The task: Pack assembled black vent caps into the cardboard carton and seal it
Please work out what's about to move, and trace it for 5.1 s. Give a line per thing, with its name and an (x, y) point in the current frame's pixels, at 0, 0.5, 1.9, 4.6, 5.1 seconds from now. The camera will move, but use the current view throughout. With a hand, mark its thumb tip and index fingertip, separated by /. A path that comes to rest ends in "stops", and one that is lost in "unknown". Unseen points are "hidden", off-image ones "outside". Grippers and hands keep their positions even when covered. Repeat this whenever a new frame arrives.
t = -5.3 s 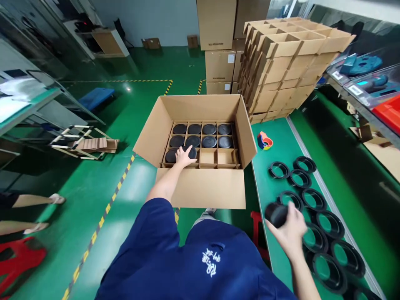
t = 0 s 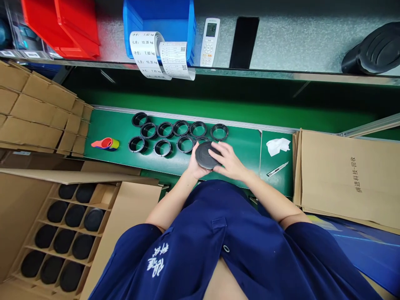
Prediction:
round black vent cap: (207, 155) (215, 133) (189, 179) hidden (99, 204)
left hand: (199, 144)/(215, 150) (195, 155)/(207, 159) (191, 193)/(176, 171) unknown
right hand: (215, 166)/(209, 151) (212, 144)/(217, 124) (180, 181)/(181, 172) unknown

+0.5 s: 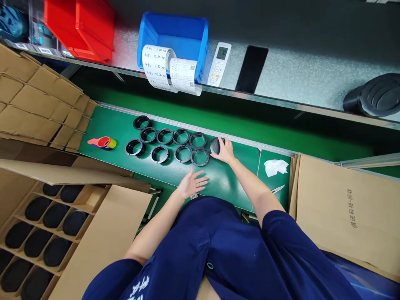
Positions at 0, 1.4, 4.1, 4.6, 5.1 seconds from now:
round black vent cap: (216, 146) (183, 191) hidden (86, 206) (86, 206)
left hand: (192, 168)/(204, 172) (182, 210)/(170, 183) unknown
right hand: (211, 157)/(219, 138) (173, 194)/(175, 184) unknown

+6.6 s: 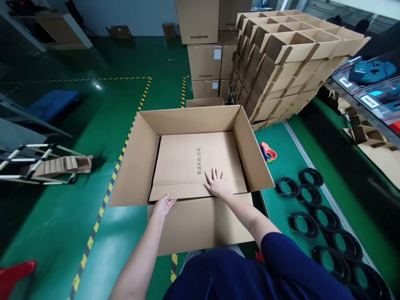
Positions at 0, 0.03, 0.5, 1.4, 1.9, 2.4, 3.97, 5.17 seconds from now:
printed cardboard sheet: (198, 165) (198, 165) (186, 166) (186, 166) (186, 166) (186, 166) hidden hidden
cardboard carton: (195, 171) (195, 171) (194, 171) (176, 184) (178, 182) (179, 169) (191, 167) (191, 167)
orange and blue tape dispenser: (268, 152) (268, 152) (268, 152) (268, 152) (268, 152) (268, 152) hidden (152, 159)
left hand: (170, 193)/(170, 193) (170, 193)/(171, 193) (125, 194)/(110, 191) (159, 189)/(158, 184) (140, 208)/(140, 196) (164, 187)/(148, 179) (191, 164)/(182, 155) (157, 169)/(161, 169)
right hand: (204, 183)/(205, 171) (204, 183)/(205, 172) (250, 159)/(260, 150) (186, 185)/(196, 171) (171, 193)/(169, 184) (176, 157)/(179, 150) unknown

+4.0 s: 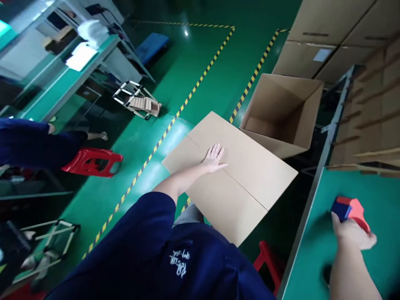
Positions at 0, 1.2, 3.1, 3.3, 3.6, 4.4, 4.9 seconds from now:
orange and blue tape dispenser: hidden (191, 140) (197, 146) (197, 146) (214, 163) (278, 217) (313, 251)
left hand: (227, 165)/(222, 149) (192, 154)/(196, 156) (195, 131)/(200, 141) unknown

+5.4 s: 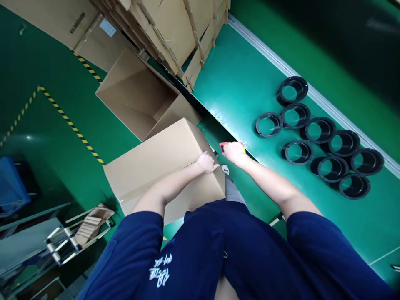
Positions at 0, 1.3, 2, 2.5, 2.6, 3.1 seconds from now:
orange and blue tape dispenser: hidden (201, 157) (234, 214) (235, 204) (236, 208) (210, 240)
left hand: (223, 166)/(218, 164) (185, 110)/(184, 112) (186, 113)/(185, 116) (181, 123)/(180, 117) (182, 131)/(180, 125) (201, 232)/(206, 226)

